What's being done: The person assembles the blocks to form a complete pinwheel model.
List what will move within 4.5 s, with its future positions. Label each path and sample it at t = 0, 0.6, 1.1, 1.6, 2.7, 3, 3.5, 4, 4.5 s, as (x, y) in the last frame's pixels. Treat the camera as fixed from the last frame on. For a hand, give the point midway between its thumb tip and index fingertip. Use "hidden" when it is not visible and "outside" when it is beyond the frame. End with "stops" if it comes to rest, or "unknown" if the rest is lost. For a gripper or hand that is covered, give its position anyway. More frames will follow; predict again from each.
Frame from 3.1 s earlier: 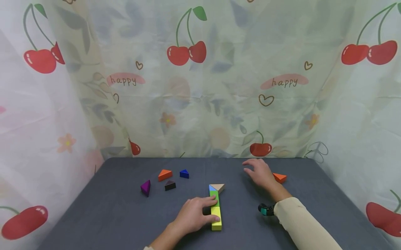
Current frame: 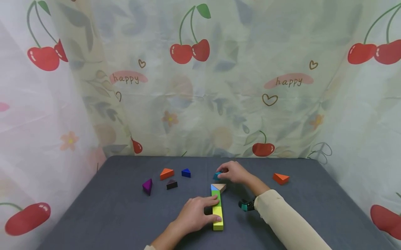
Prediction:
right hand: (217, 173) (215, 178) (215, 179) (214, 179) (208, 182) (209, 183) (209, 180) (216, 174) (229, 172)

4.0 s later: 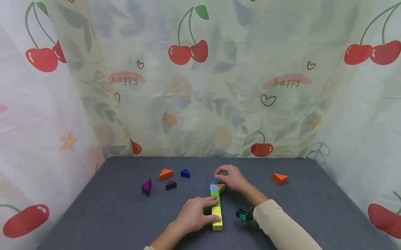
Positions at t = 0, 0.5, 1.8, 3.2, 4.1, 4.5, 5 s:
orange triangular block: (279, 178) (279, 178) (279, 178) (270, 174) (243, 168) (233, 167) (224, 169)
right hand: (215, 174) (228, 172) (266, 170) (266, 170) (242, 165) (232, 165) (223, 167)

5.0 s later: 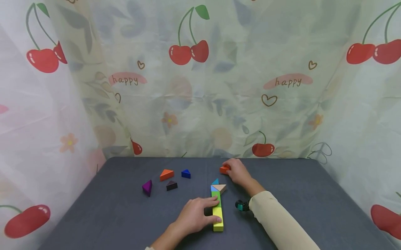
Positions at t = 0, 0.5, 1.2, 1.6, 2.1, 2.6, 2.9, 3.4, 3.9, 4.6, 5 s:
orange triangular block: (224, 169) (222, 172) (219, 173) (215, 174) (213, 177) stops
right hand: (224, 167) (225, 164) (220, 167) (217, 170) (215, 172) (214, 173) (214, 174) (212, 172) (216, 172) (223, 179) (223, 189)

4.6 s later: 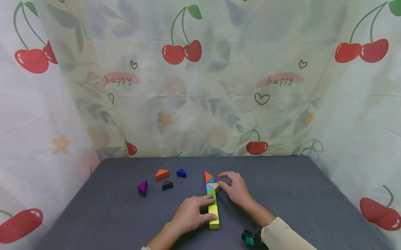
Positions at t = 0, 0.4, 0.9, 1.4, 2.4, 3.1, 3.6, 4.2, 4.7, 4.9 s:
small dark blue triangular block: (181, 173) (181, 173) (181, 173) (181, 173) (181, 173) (181, 173) (183, 173) (187, 174) (194, 179) (198, 180)
left hand: (217, 204) (217, 204) (209, 196) (197, 190) (187, 170) (184, 170) (184, 171) (188, 171) (196, 175) (199, 176)
right hand: (218, 177) (218, 187) (214, 200) (211, 203) stops

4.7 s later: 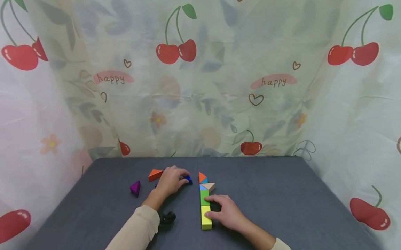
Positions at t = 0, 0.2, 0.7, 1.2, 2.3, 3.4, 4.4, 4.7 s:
small dark blue triangular block: (188, 179) (192, 181) (196, 181) stops
left hand: (190, 175) (193, 177) (195, 177) (196, 177) (185, 169) (163, 172) (158, 170) (159, 168)

